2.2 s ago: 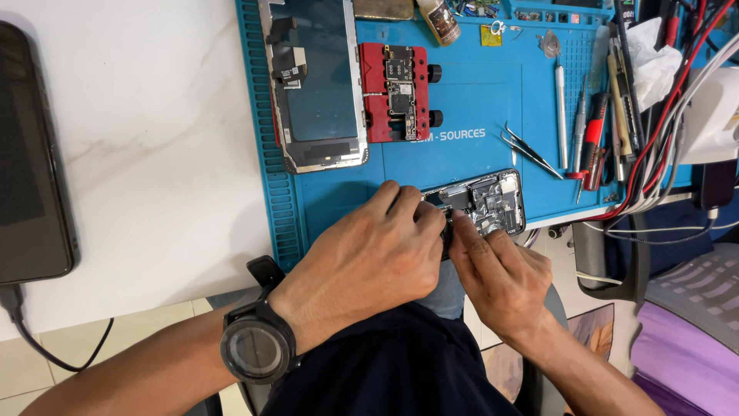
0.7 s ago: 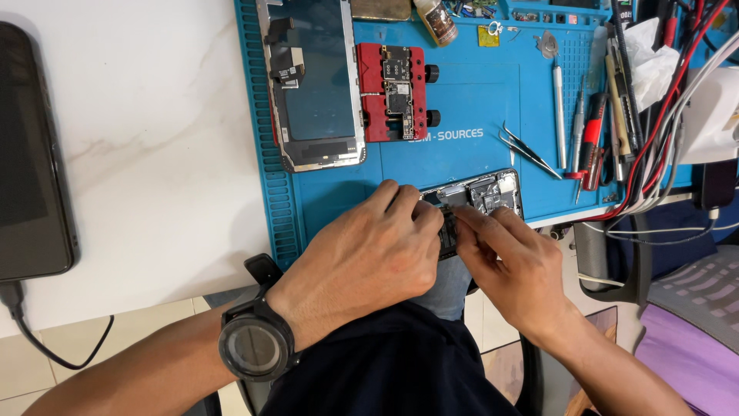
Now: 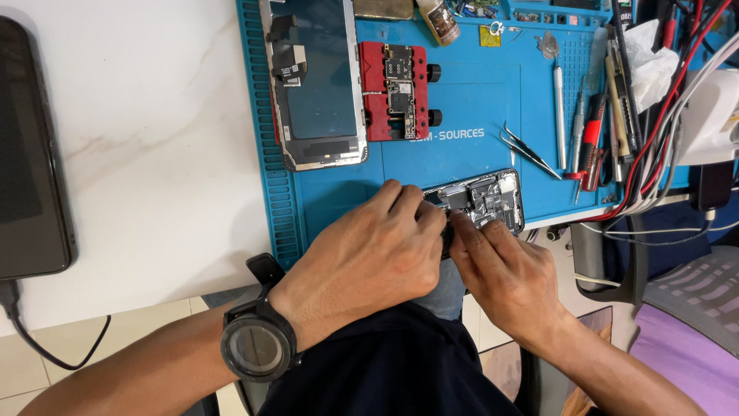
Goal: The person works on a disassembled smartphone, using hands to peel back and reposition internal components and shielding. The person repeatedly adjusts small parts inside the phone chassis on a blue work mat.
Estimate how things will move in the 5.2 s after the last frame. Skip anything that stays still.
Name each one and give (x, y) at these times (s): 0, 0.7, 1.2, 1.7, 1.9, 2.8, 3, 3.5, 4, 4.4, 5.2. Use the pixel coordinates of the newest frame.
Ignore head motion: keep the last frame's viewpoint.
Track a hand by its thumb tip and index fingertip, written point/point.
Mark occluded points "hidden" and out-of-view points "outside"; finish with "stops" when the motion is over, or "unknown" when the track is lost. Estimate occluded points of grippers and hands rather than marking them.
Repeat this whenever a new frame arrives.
opened smartphone chassis: (462, 209) (461, 209) (459, 210) (456, 213) (454, 216) (463, 219) (470, 220) (468, 220) (470, 222) (470, 222) (468, 232)
small black circuit board with red wire: (448, 230) hidden hidden (452, 227) (458, 221) (469, 205) (472, 205) (465, 206) (463, 208) (464, 208) hidden
left hand: (429, 220)/(414, 232) (424, 218)/(406, 247) (420, 217)/(399, 256) (420, 217)/(401, 251) (424, 218)/(402, 250) (414, 229)/(403, 242) (415, 233)/(403, 244) (413, 230)/(404, 239) (417, 230)/(408, 237) (416, 231)/(408, 237) (423, 226)/(415, 221)
right hand: (460, 231)/(454, 214) (457, 231)/(453, 212) (452, 231)/(451, 220) (474, 224)/(460, 208) (485, 214)/(469, 196) (449, 224)/(434, 159) (452, 222)/(439, 161) (443, 228)/(426, 168) (444, 228)/(425, 173) (446, 226)/(427, 169) (434, 222)/(427, 218)

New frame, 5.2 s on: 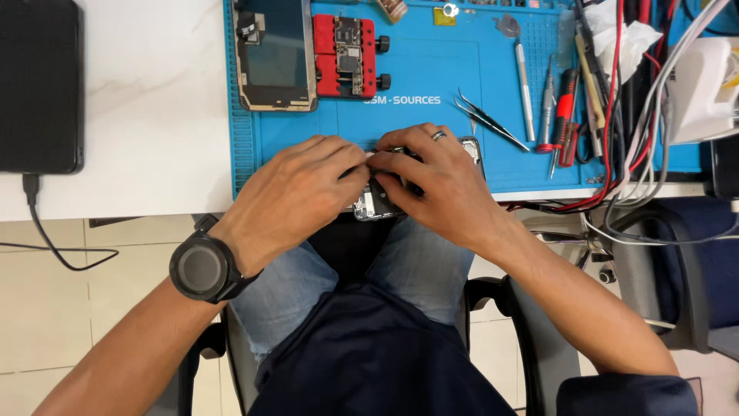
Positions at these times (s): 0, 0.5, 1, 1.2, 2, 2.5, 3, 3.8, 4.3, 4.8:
left hand: (362, 169)/(360, 169) (362, 183)/(362, 168) (342, 173)/(352, 179) (345, 172)/(352, 178) (346, 180)/(356, 182) (345, 180)/(355, 183) (364, 172)/(369, 164) (360, 164)/(361, 168) (360, 166)/(352, 171) (362, 174)/(359, 178)
right hand: (380, 173)/(369, 165) (378, 170)/(371, 159) (378, 171)/(371, 157) (381, 173)/(374, 157) (384, 178)/(383, 138) (386, 179)/(382, 145) (384, 177)/(381, 151) (382, 174)/(382, 152) (382, 175)/(381, 152) (381, 175)/(375, 167)

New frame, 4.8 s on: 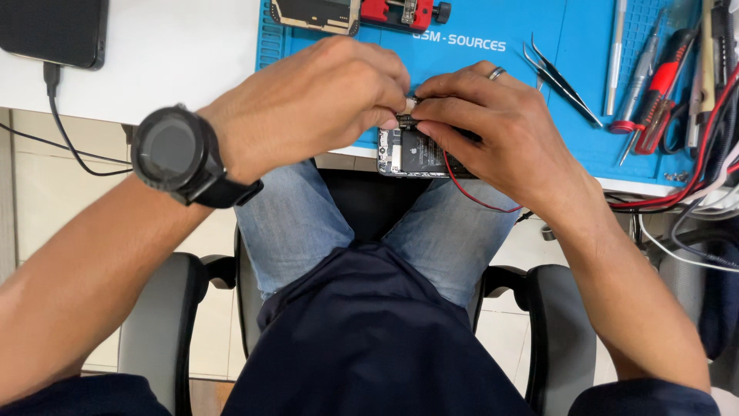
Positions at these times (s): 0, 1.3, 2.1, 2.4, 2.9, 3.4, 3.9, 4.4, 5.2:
opened smartphone chassis: (441, 142) (441, 135) (446, 128) (445, 125) (444, 125) (445, 122) (449, 122) (452, 118) (463, 113)
small black circuit board with red wire: (436, 122) (436, 117) (438, 111) (435, 109) (435, 110) (438, 110) (441, 111) (444, 107) (456, 104)
left hand: (396, 117)/(392, 122) (377, 116)/(377, 125) (388, 113)/(393, 110) (388, 110)/(394, 112) (381, 115)/(386, 114) (385, 109)/(387, 110) (390, 118)/(389, 106) (395, 108)/(392, 103) (407, 106)/(399, 99)
right hand: (418, 122)/(413, 110) (454, 130)/(439, 107) (446, 123)/(442, 106) (457, 121)/(439, 110) (454, 123)/(441, 107) (432, 135)/(436, 109) (433, 126)/(433, 114) (428, 127)/(433, 110) (436, 118)/(439, 107)

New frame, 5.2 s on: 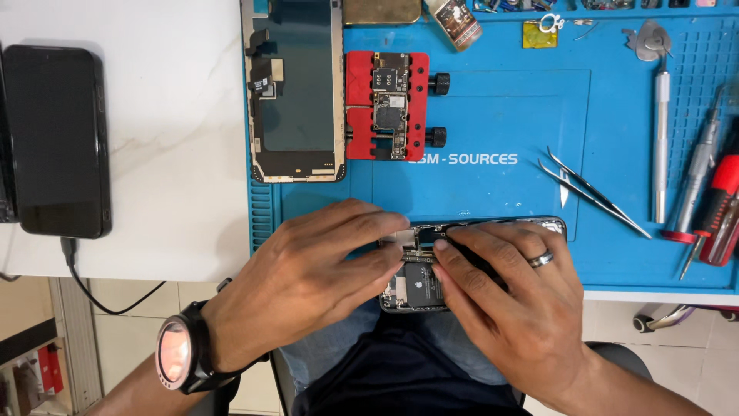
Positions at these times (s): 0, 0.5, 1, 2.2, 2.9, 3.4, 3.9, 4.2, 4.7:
left hand: (401, 264)/(391, 257) (396, 264)/(386, 260) (394, 249)/(388, 257) (420, 287)/(408, 256) (407, 277)/(407, 259) (391, 283)/(400, 260) (399, 274)/(394, 264) (406, 266)/(393, 265) (390, 254)/(371, 267)
right hand: (438, 264)/(440, 252) (436, 261)/(438, 246) (433, 261)/(439, 247) (436, 254)/(442, 243) (440, 258)/(437, 198) (443, 258)/(436, 201) (439, 257)/(433, 208) (431, 267)/(435, 204) (451, 263)/(439, 201)

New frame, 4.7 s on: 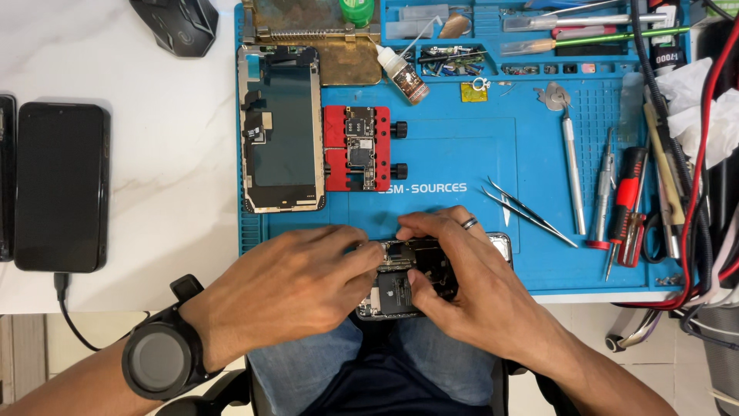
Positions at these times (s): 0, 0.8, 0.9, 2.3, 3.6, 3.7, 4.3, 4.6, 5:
left hand: (362, 270)/(347, 283) (361, 265)/(352, 275) (361, 264)/(349, 276) (354, 285)/(369, 270) (369, 256)/(342, 253) (364, 258)/(344, 248) (362, 240)/(340, 237) (349, 238)/(342, 240) (349, 225)/(350, 235)
right hand: (415, 275)/(402, 222) (396, 278)/(403, 234) (396, 277)/(408, 235) (398, 267)/(412, 238) (395, 267)/(410, 246) stops

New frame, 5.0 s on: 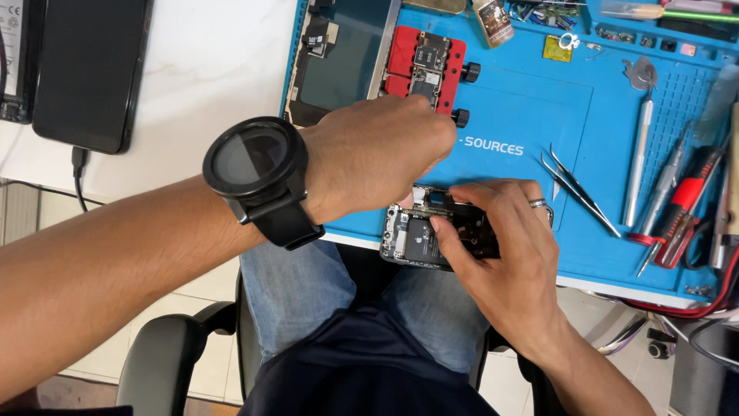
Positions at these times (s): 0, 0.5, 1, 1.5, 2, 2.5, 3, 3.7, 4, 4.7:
opened smartphone chassis: (464, 232) (464, 232) (460, 231) (439, 231) (436, 232) (438, 233) (439, 234) (438, 234) (433, 235) (429, 229)
left hand: (391, 163)/(397, 169) (389, 174)/(394, 173) (402, 179)/(393, 182) (379, 178)/(384, 191) (421, 294)/(432, 242) (430, 293)/(442, 251) (429, 292)/(442, 257) (432, 298)/(441, 260) (424, 307)/(435, 259) (403, 290)/(408, 251)
right hand: (437, 215)/(455, 194) (436, 217)/(452, 194) (435, 219)/(451, 191) (430, 235)/(419, 200) (458, 223)/(418, 208) (466, 222)/(415, 204) (478, 227)/(419, 204) (456, 233)/(414, 205) (459, 220)/(412, 205) (437, 232)/(415, 204)

